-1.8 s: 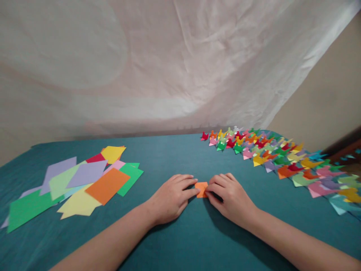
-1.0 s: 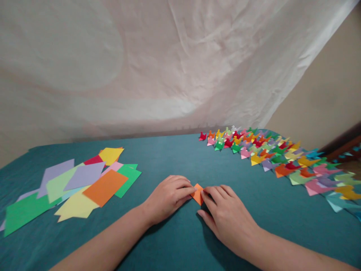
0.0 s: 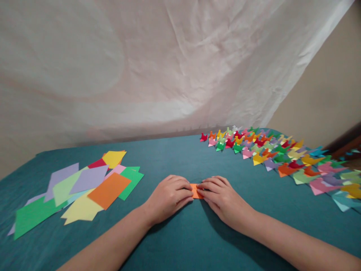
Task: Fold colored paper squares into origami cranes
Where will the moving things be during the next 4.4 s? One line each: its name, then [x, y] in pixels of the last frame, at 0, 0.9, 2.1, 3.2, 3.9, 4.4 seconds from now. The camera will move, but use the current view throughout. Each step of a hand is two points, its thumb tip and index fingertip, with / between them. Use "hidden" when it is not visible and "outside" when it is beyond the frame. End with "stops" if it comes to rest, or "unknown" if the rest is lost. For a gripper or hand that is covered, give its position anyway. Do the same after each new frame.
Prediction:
left hand: [193, 198]/[196, 196] [194, 193]/[197, 195] [194, 194]/[199, 195] [196, 186]/[197, 190] [196, 194]/[200, 189] [204, 222]/[202, 195]
right hand: [204, 197]/[195, 194] [205, 194]/[199, 197] [206, 197]/[200, 198] [212, 199]/[198, 194] [211, 206]/[197, 196] [211, 204]/[198, 197]

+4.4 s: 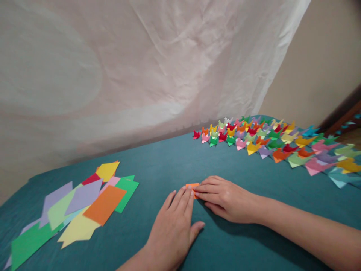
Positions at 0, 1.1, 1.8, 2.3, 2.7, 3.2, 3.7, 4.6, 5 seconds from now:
left hand: [202, 223]/[198, 195] [194, 210]/[198, 194] [192, 188]/[194, 179] [191, 189]/[194, 181] [192, 191]/[195, 183] [195, 198]/[200, 199] [195, 197]/[197, 198] [195, 195]/[195, 197] [194, 193]/[194, 194]
right hand: [207, 205]/[192, 199] [208, 205]/[194, 201] [212, 205]/[200, 205] [215, 201]/[197, 201] [217, 200]/[197, 200] [202, 193]/[195, 194] [200, 194]/[195, 196] [201, 195]/[196, 196] [201, 194]/[198, 194]

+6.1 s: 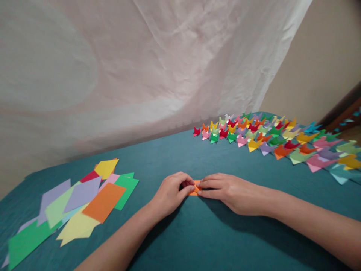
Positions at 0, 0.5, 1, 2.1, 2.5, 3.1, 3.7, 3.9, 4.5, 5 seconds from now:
left hand: [194, 187]/[194, 187] [191, 187]/[196, 185] [190, 201]/[199, 190] [190, 201]/[197, 192] [189, 202]/[196, 192] [187, 202]/[192, 192] [192, 201]/[195, 189] [195, 203]/[197, 187] [191, 201]/[195, 186] [191, 200]/[194, 184]
right hand: [215, 196]/[195, 196] [215, 197]/[196, 196] [213, 198]/[196, 196] [215, 198]/[196, 196] [213, 199]/[195, 196] [211, 201]/[197, 197] [212, 200]/[196, 197] [212, 201]/[196, 197] [218, 201]/[199, 201] [213, 198]/[200, 202]

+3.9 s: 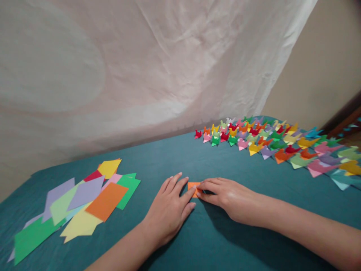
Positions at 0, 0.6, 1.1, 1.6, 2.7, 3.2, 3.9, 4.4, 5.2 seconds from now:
small folded orange paper: [195, 190] [195, 190] [195, 190] [196, 191] [201, 185] stops
left hand: [195, 204]/[197, 189] [192, 202]/[196, 188] [191, 201]/[195, 186] [193, 196]/[196, 183] [204, 188]/[203, 186] [199, 185]/[199, 187] [203, 191]/[200, 192] [201, 188]/[200, 191] [200, 186]/[200, 190]
right hand: [212, 203]/[197, 199] [218, 203]/[200, 203] [214, 199]/[201, 203] [210, 199]/[201, 202] [211, 186]/[209, 188] [210, 186]/[212, 191] [209, 189]/[210, 191] [209, 187]/[210, 187] [208, 187]/[208, 189]

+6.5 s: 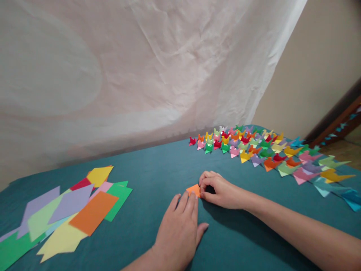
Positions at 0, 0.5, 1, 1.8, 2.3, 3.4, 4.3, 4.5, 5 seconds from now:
left hand: [207, 224]/[200, 200] [206, 224]/[200, 200] [206, 224]/[199, 199] [205, 223]/[200, 200] [206, 223]/[201, 199] [203, 222]/[196, 199] [203, 218]/[200, 199] [203, 219]/[198, 199] [198, 213]/[196, 199]
right hand: [204, 194]/[204, 196] [216, 195]/[197, 198] [213, 199]/[197, 200] [210, 203]/[200, 200] [213, 203]/[200, 199] [212, 204]/[201, 201] [213, 204]/[202, 203] [214, 205]/[203, 204] [213, 187]/[199, 192]

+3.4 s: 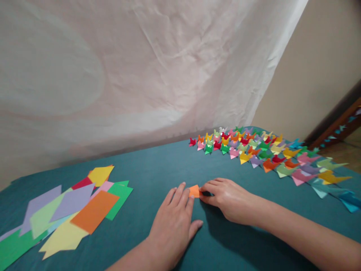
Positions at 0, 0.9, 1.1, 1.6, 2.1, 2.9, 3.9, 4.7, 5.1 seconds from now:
left hand: [202, 221]/[196, 199] [202, 217]/[199, 199] [202, 218]/[198, 199] [197, 212]/[196, 199] [193, 205]/[196, 199] [190, 198]/[193, 197] [191, 200]/[194, 200] [194, 201]/[197, 199] [191, 199]/[195, 201]
right hand: [211, 204]/[200, 201] [213, 204]/[202, 202] [213, 204]/[203, 203] [213, 187]/[199, 191] [207, 189]/[192, 184] [203, 194]/[195, 191] [203, 198]/[203, 201] [204, 192]/[205, 196] [202, 196]/[204, 200]

